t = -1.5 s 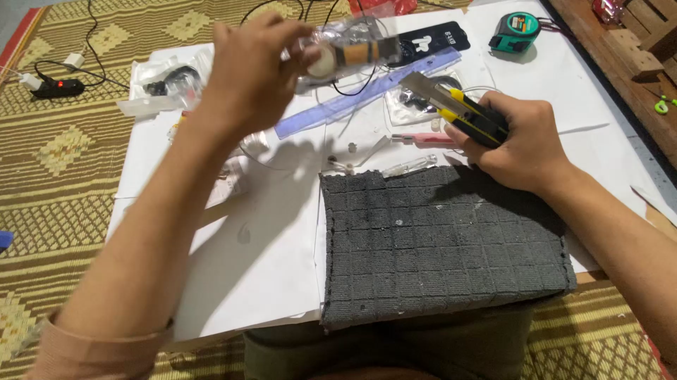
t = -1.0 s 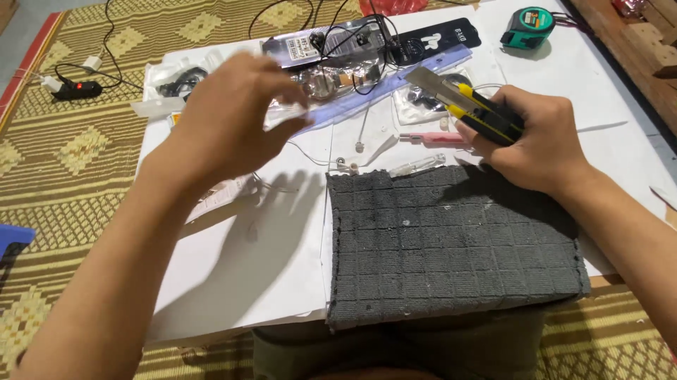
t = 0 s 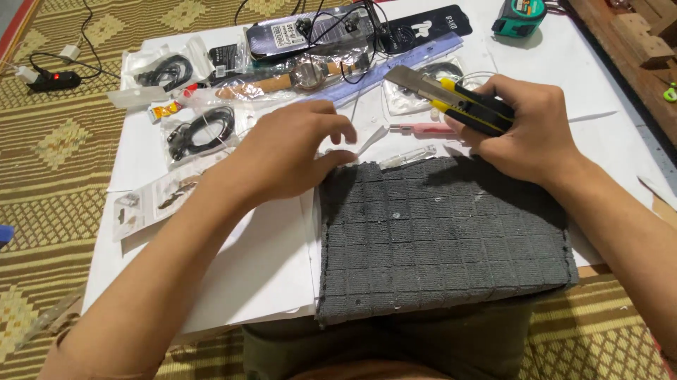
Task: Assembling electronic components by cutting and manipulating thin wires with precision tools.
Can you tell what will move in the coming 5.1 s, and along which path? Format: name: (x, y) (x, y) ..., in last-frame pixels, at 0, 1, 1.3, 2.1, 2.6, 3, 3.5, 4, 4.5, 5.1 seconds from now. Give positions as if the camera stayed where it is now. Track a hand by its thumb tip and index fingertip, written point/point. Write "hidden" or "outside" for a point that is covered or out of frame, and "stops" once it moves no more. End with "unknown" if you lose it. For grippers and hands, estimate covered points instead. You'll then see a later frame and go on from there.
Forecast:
yellow and black utility knife: (465, 106) (500, 92) (511, 97) stops
white wired earphones: (334, 155) (336, 152) (336, 151) (339, 156) (343, 148) (342, 141) (318, 133) (303, 113) (304, 139) (312, 147)
small clear plastic tube: (407, 157) (407, 157) (404, 159) (402, 135) (403, 112) (435, 99) (431, 99) (397, 103) (365, 107) (413, 136)
left hand: (349, 158)/(348, 143) (365, 162)/(345, 154) (362, 162)/(350, 152) (366, 174)/(347, 165) (360, 153)/(345, 147) (355, 151)/(346, 149) (338, 138)/(321, 138) (321, 111)/(306, 119) (324, 163)/(322, 154) (317, 164)/(321, 164)
right hand: (452, 122)/(468, 110) (467, 103)/(483, 91) (407, 168)/(404, 144) (396, 138)/(412, 129) (397, 115)/(411, 106) (433, 104)/(447, 91) (429, 103)/(437, 91) (350, 133)/(365, 113) (362, 108)/(369, 99) (408, 144)/(417, 134)

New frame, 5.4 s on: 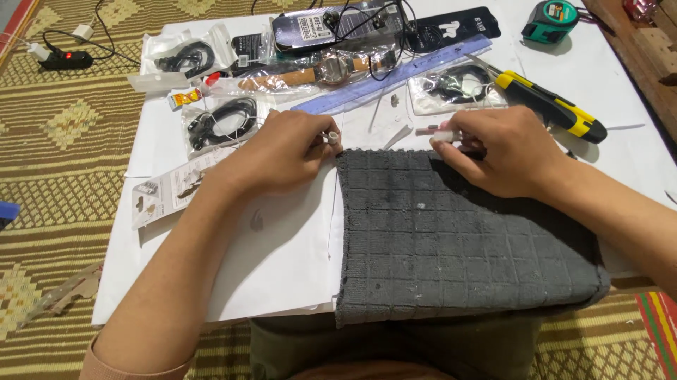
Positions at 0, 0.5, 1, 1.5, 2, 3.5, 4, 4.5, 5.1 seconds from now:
white wired earphones: (332, 137) (326, 136) (382, 148) (390, 151) (365, 138) (392, 163) (391, 163) (392, 161) (398, 171)
small clear plastic tube: (445, 136) (480, 105) (434, 137) (452, 144) hidden hidden hidden hidden hidden
left hand: (329, 155)/(331, 152) (332, 171)/(331, 152) (391, 159)/(403, 145) (403, 165)/(399, 153) (387, 135)/(379, 152) (395, 177)/(390, 168) (396, 177)/(389, 167) (402, 170)/(388, 171) (407, 179)/(385, 174)
right hand: (438, 143)/(450, 141) (467, 111)/(481, 114) (427, 150)/(422, 131) (428, 146)/(429, 148) (471, 101)/(479, 97) (441, 141)/(438, 134) (441, 140)/(438, 135) (450, 131)/(451, 156) (461, 129)/(446, 130)

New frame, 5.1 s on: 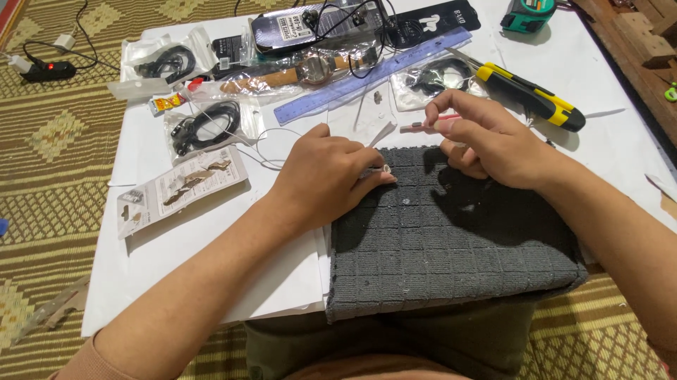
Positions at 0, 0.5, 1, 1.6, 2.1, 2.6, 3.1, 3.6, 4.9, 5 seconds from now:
white wired earphones: (384, 168) (385, 170) (384, 169) (383, 169) (380, 167) (380, 167) (378, 157) (380, 152) stops
pink tweezers: (433, 126) (433, 126) (433, 126) (433, 126) (433, 126) (433, 126) (433, 126) (432, 116) (420, 141) (422, 142)
small clear plastic tube: hidden (459, 110) (457, 134) (460, 121) (404, 98) (395, 103) (385, 108) stops
small grey earbud piece: (378, 97) (378, 97) (378, 97) (378, 97) (378, 97) (373, 89) (403, 133) (407, 142) stops
left hand: (394, 175)/(372, 171) (386, 175)/(376, 168) (386, 175)/(376, 169) (391, 175)/(369, 174) (384, 172)/(372, 174) (385, 171)/(370, 174) (387, 166)/(380, 157) (390, 161)/(375, 157) (391, 156)/(377, 147) (387, 155)/(378, 151)
right hand: (443, 124)/(429, 125) (454, 108)/(438, 107) (450, 112)/(436, 113) (456, 103)/(445, 105) (411, 74)/(399, 46) (378, 90)/(383, 89) (414, 142)/(406, 131) (444, 126)/(450, 113) (420, 142)/(423, 137) (424, 137)/(423, 140)

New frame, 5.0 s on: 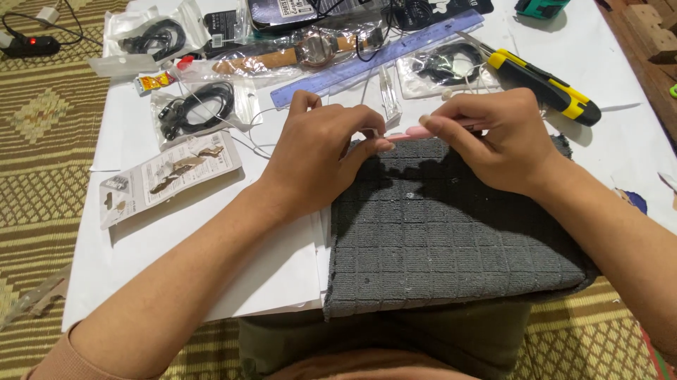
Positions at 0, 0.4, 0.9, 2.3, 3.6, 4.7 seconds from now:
white wired earphones: (379, 136) (379, 134) (382, 134) (386, 141) (387, 152) (390, 143)
pink tweezers: (436, 129) (436, 126) (436, 134) (429, 137) (413, 153) (419, 145)
left hand: (389, 144)/(379, 139) (390, 147)/(379, 138) (388, 146)/(382, 140) (391, 157)/(386, 148) (386, 170)/(389, 163) (389, 162)/(391, 165)
right hand: (429, 125)/(428, 129) (420, 141)/(419, 121) (418, 139)/(423, 141) (421, 149)/(420, 157) (411, 157)/(399, 163) (416, 150)/(406, 158)

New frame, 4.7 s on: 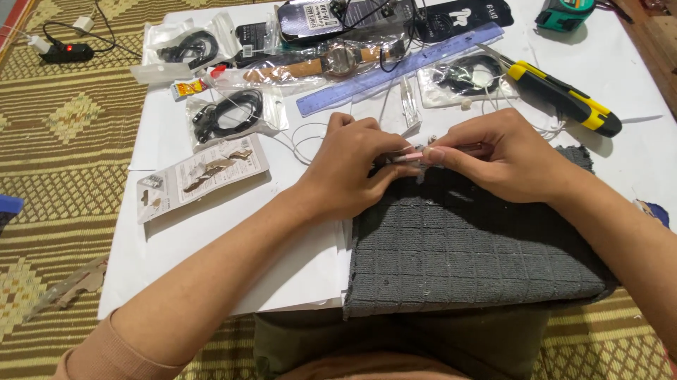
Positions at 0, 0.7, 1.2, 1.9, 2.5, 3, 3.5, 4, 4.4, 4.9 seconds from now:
white wired earphones: (409, 151) (404, 138) (404, 144) (406, 150) (403, 151) (402, 142) (409, 133) (408, 139) stops
pink tweezers: (439, 153) (456, 136) (454, 143) (456, 147) (454, 152) (454, 146) stops
left hand: (408, 169)/(410, 172) (415, 151)/(403, 149) (413, 156)/(400, 155) (409, 167)/(401, 162) (411, 166)/(397, 167) (411, 165)/(414, 136) (420, 163)/(416, 99) (409, 151)/(413, 125) (405, 153)/(415, 140) (405, 153)/(415, 140)
right hand: (435, 158)/(425, 165) (443, 141)/(439, 141) (439, 147)/(438, 151) (437, 146)/(438, 152) (432, 154)/(434, 151) (434, 147)/(436, 147) (435, 140)/(440, 145) (438, 149)/(438, 148) (439, 142)/(440, 159) (440, 143)/(441, 153)

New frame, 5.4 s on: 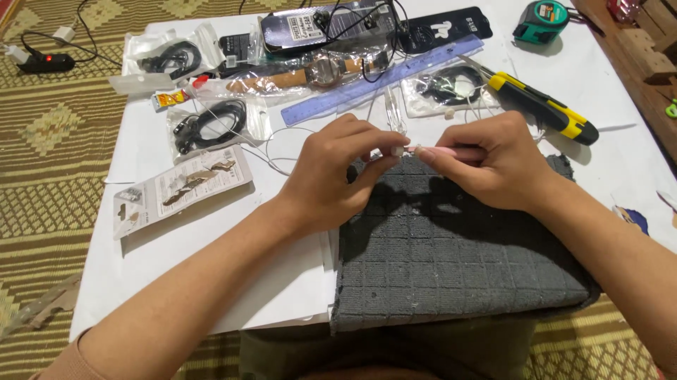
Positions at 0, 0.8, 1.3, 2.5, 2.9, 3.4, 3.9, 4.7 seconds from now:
white wired earphones: (398, 151) (394, 152) (392, 148) (393, 150) (390, 155) (382, 153) (383, 135) (386, 141)
pink tweezers: (446, 153) (443, 151) (440, 148) (439, 146) (434, 155) (414, 148) (413, 137) (417, 143)
left hand: (391, 163)/(405, 147) (396, 157)/(403, 143) (389, 158)/(405, 139) (389, 157)/(401, 142) (394, 163)/(396, 149) (387, 161)/(393, 147) (385, 140)/(390, 131) (386, 148)/(391, 134)
right hand: (424, 155)/(436, 172) (429, 151)/(435, 159) (422, 152)/(432, 152) (418, 151)/(430, 143) (415, 160)/(424, 153) (393, 309)/(378, 169) (416, 144)/(410, 132) (426, 137)/(431, 158)

